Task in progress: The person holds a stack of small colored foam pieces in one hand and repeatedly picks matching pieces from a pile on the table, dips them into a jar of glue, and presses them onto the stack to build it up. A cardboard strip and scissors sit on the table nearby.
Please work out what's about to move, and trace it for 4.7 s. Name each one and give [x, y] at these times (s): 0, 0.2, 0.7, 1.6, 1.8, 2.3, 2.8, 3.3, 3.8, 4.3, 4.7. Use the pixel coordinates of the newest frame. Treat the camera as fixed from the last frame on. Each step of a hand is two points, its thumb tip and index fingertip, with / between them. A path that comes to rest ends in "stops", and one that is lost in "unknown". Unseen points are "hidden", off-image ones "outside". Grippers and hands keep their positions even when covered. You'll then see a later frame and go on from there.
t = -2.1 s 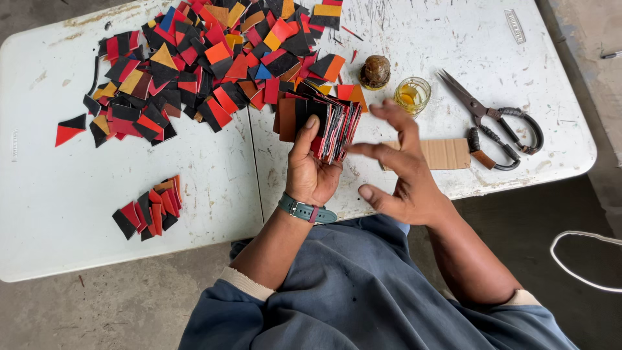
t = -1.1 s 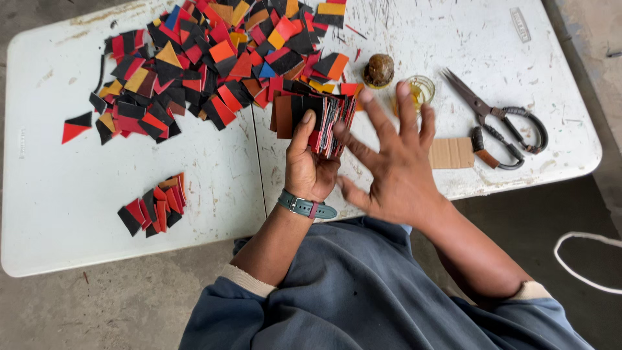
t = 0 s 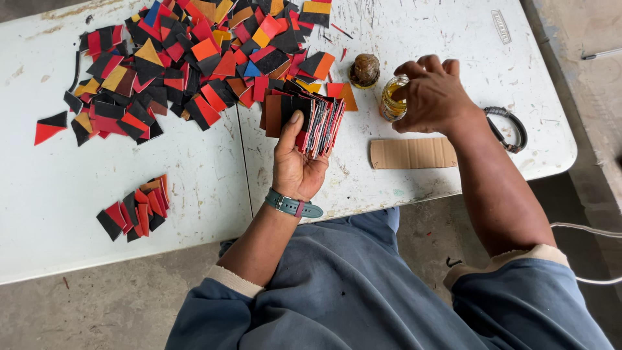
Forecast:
stack of colored foam pieces: [307, 120] [307, 119] [317, 124] [313, 120] [312, 123] [312, 123] [315, 120] [314, 118] [317, 117] [318, 121] [320, 123]
left hand: [293, 116]/[305, 105] [292, 114]/[308, 104] [310, 117]/[322, 113] [306, 115]/[321, 108] [304, 118]/[319, 107] [305, 118]/[318, 109] [306, 114]/[320, 108] [305, 117]/[327, 107] [302, 114]/[317, 110] stops
right hand: [396, 130]/[394, 105] [412, 129]/[406, 101] [354, 173]/[340, 127] [334, 178]/[320, 133] [339, 152]/[333, 110] [335, 164]/[325, 137] [335, 182]/[329, 142] [384, 141]/[390, 106] [398, 133]/[402, 107] [426, 170]/[414, 130] [349, 177]/[341, 136]

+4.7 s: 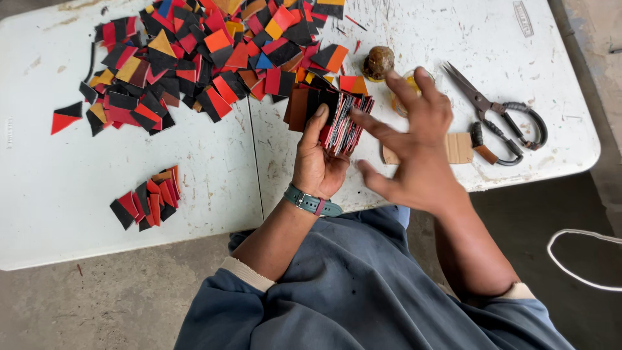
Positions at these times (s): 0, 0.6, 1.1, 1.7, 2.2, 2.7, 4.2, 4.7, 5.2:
left hand: [318, 109]/[330, 104] [318, 111]/[331, 105] [319, 114]/[333, 107] [318, 105]/[333, 102] [320, 109]/[335, 106] [320, 109]/[336, 105] [306, 108]/[323, 102] [305, 112]/[324, 104] [313, 112]/[328, 105]
right hand: [360, 172]/[353, 130] [344, 147]/[347, 106] [352, 136]/[356, 84] [346, 183]/[337, 145] [354, 150]/[353, 115] [358, 145]/[362, 86] [423, 116]/[419, 92] [433, 119]/[426, 93] [365, 186]/[344, 154]

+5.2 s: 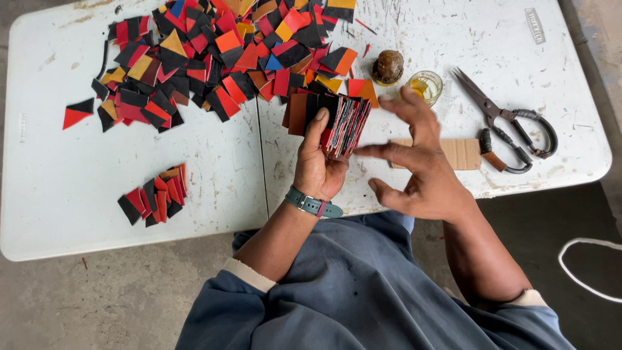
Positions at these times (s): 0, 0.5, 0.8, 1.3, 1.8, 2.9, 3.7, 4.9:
glass jar of glue: [423, 89] [423, 89] [423, 89] [423, 89] [423, 89] [408, 92] stops
right hand: [370, 190]/[350, 157] [368, 191]/[354, 160] [362, 185]/[352, 151] [382, 154]/[374, 118] [370, 157]/[363, 117] [407, 112]/[411, 98] [405, 124]/[405, 98] [359, 154]/[348, 108]

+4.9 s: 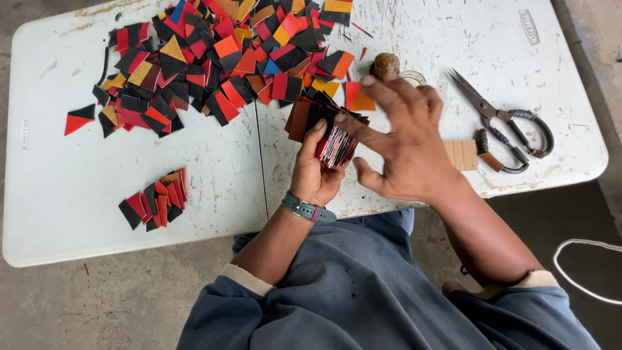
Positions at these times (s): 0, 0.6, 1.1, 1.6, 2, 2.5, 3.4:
stack of colored foam pieces: [328, 129] [324, 127] [321, 126] [332, 127] [314, 111] [476, 14] [465, 66]
black scissors: [500, 117] [500, 117] [500, 117] [500, 117] [500, 117] [494, 125] [534, 125]
left hand: [317, 120]/[333, 121] [316, 119]/[330, 117] [313, 116]/[333, 113] [316, 118]/[333, 116] [332, 119]/[328, 93] [427, 66]/[441, 32] [434, 89]/[451, 38]
right hand: [357, 155]/[346, 110] [354, 193]/[336, 155] [350, 193]/[340, 151] [358, 189]/[352, 146] [400, 170]/[416, 122] [471, 145]/[541, 94] [503, 146]/[574, 122]

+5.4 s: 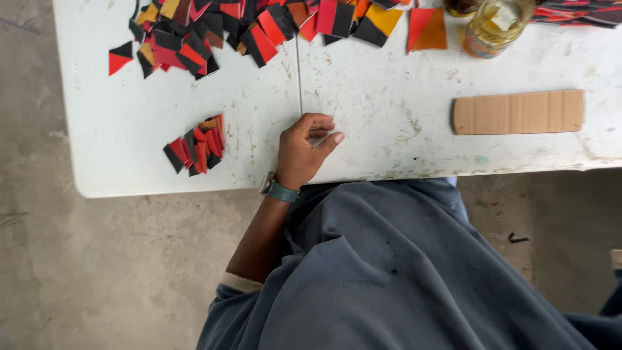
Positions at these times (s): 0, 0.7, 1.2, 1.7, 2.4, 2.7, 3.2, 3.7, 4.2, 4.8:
red and orange foam piece: [427, 30] [427, 30] [427, 30] [427, 30] [427, 30] [427, 30] [427, 30] [427, 30] [392, 25] [368, 58]
black and yellow foam piece: [378, 24] [378, 24] [386, 22] [366, 76] [365, 65] [357, 56] [348, 71] [348, 71] [309, 75] [280, 81]
black and orange foam piece: hidden hidden hidden [357, 63] [369, 76] [369, 76] [369, 76] [369, 76] [317, 84] [268, 103]
left hand: [342, 135]/[331, 120] [356, 121]/[346, 108] [409, 57]/[404, 26] [377, 85]/[353, 53] [359, 49]/[361, 39] [356, 50]/[353, 31] [293, 101]/[250, 72] [344, 110]/[314, 70] [343, 88]/[338, 60] [308, 52]/[298, 31]

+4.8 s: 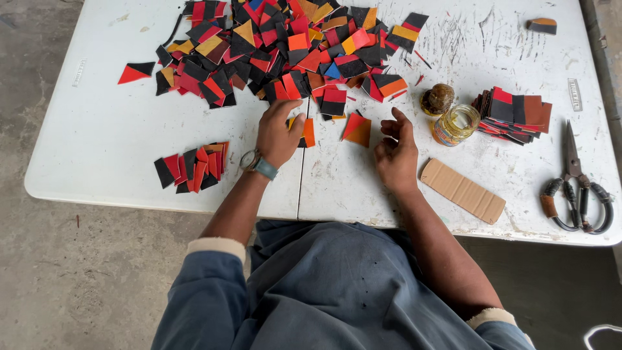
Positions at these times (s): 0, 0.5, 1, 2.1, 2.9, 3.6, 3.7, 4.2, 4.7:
red and orange foam piece: [357, 129] [357, 129] [354, 147] [350, 150] [351, 140] [360, 124] stops
crimson and black foam piece: [333, 102] [334, 105] [315, 123] [322, 129] stops
yellow and red foam piece: hidden hidden hidden hidden [331, 124] [327, 160] stops
left hand: [309, 113]/[304, 96] [339, 116]/[335, 85] [319, 113]/[316, 108] [342, 71]/[337, 45] [320, 132]/[327, 113] [311, 115]/[306, 104] [318, 89]/[312, 78] [325, 61]/[317, 49] [324, 70]/[312, 51]
right hand: [379, 142]/[393, 104] [365, 136]/[392, 92] [356, 145]/[372, 102] [356, 167]/[376, 117] [357, 162]/[374, 115] [357, 163]/[370, 123] [355, 162]/[367, 122] [353, 166]/[365, 124] [442, 159]/[486, 128]

